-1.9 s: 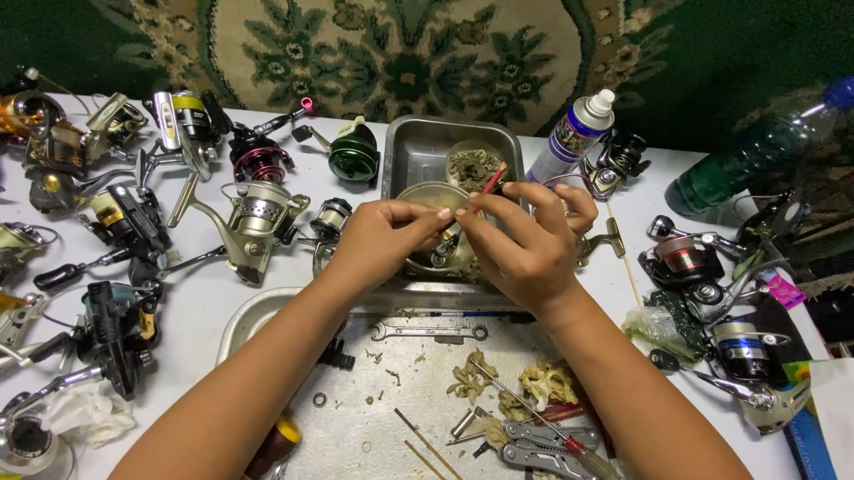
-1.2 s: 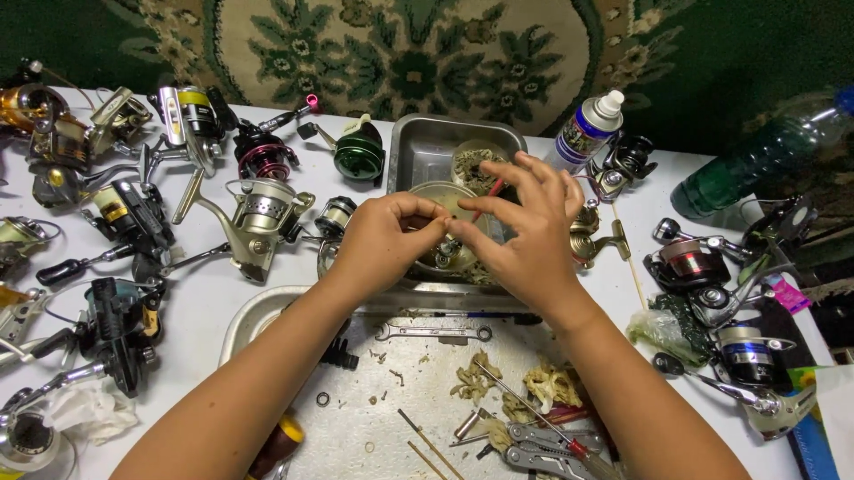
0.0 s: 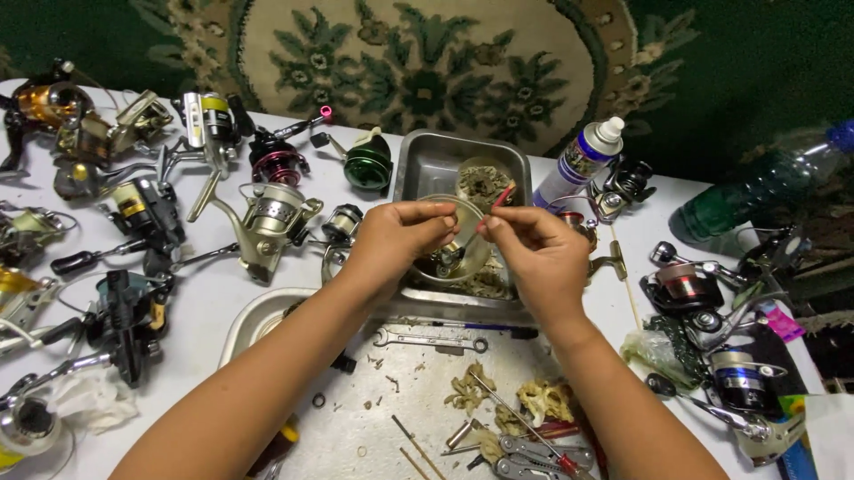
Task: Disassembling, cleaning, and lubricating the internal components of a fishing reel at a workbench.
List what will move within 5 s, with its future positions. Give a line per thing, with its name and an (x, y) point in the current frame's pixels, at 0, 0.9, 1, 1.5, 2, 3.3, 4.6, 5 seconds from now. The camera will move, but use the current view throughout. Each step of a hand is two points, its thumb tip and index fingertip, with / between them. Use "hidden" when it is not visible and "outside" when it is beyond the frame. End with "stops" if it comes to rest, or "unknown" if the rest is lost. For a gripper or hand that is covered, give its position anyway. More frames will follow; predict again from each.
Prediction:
small dark metal reel part: (454, 221) (460, 232) (460, 232) (457, 232) (457, 235) (465, 236) (461, 243) (459, 244)
left hand: (455, 223)/(456, 205) (457, 235)/(456, 211) (458, 234)/(454, 212) (453, 239)/(455, 212) (450, 243)/(455, 220) (463, 248)/(463, 236) (455, 246)/(461, 236) (454, 250)/(457, 241)
right hand: (489, 219)/(493, 208) (459, 246)/(464, 225) (459, 247)/(464, 226) (462, 243)/(463, 235) (470, 243)/(462, 231) (478, 240)/(471, 240) (472, 246)/(465, 248) (465, 253)/(462, 249)

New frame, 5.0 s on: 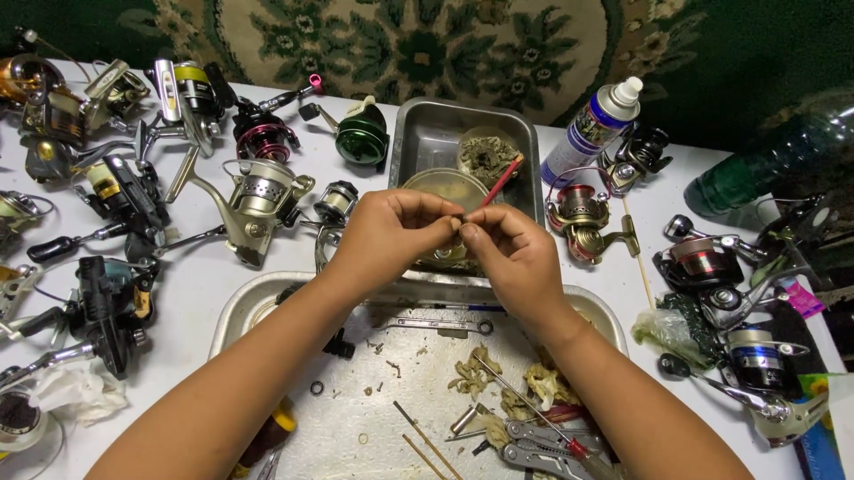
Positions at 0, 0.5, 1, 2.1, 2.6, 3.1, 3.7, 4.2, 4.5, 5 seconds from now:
small dark metal reel part: (460, 220) (467, 219) (469, 217) (450, 192) (451, 192) (456, 196) (456, 198) (459, 206) (449, 195) (455, 199)
left hand: (455, 227)/(458, 216) (458, 229)/(461, 224) (464, 224)/(466, 221) (440, 201)/(448, 198) (443, 196)/(453, 203) (451, 201)/(458, 203) (447, 204)/(455, 205) (447, 215)/(454, 211) (443, 199)/(449, 204) (445, 206)/(448, 204)
right hand: (466, 229)/(464, 225) (485, 217)/(469, 226) (480, 216)/(468, 227) (460, 202)/(444, 209) (455, 205)/(441, 216) (467, 206)/(456, 209) (466, 209)/(457, 214) (468, 210)/(458, 221) (460, 215)/(453, 211) (468, 215)/(460, 218)

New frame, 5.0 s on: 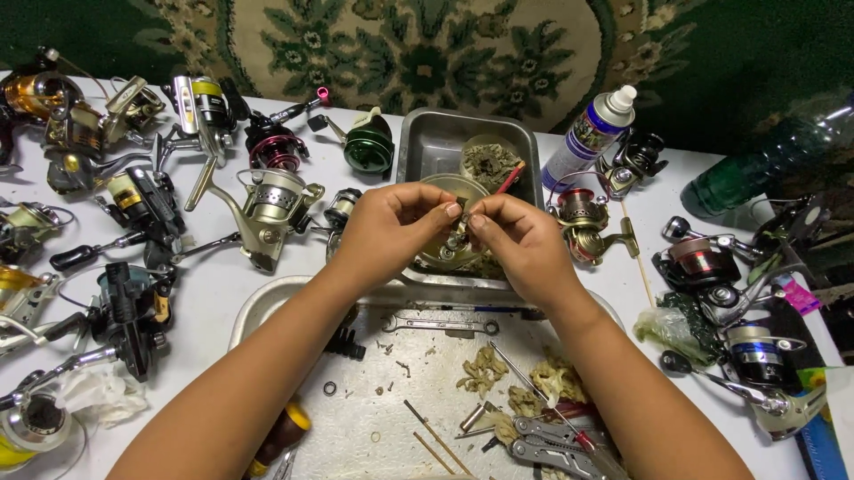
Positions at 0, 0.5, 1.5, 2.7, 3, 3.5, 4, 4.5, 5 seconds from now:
left hand: (452, 211)/(454, 208) (457, 210)/(458, 206) (455, 224)/(467, 219) (464, 215)/(471, 216) (465, 216)/(470, 215) (465, 214)/(471, 216) (466, 212)/(471, 213) (467, 210)/(473, 213) (449, 198)/(455, 200)

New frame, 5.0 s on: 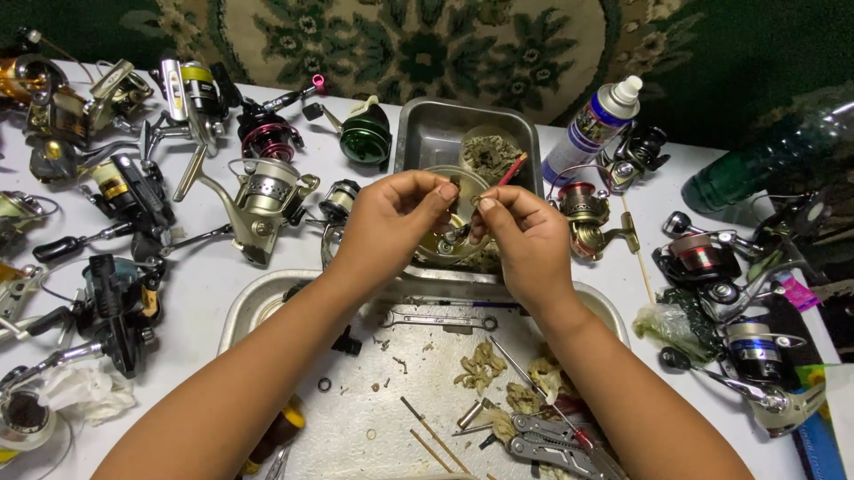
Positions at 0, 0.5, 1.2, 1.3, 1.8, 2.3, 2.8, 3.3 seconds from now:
small dark metal reel part: (454, 183) (468, 214) (472, 196) (474, 196) (468, 194) (462, 195) (463, 198) (463, 203)
left hand: (450, 189)/(455, 191) (458, 215)/(463, 216) (471, 208)/(472, 208) (467, 208)/(468, 206) (456, 202)/(460, 196) (453, 204)/(461, 204) (452, 206)/(462, 206) (449, 210)/(458, 212)

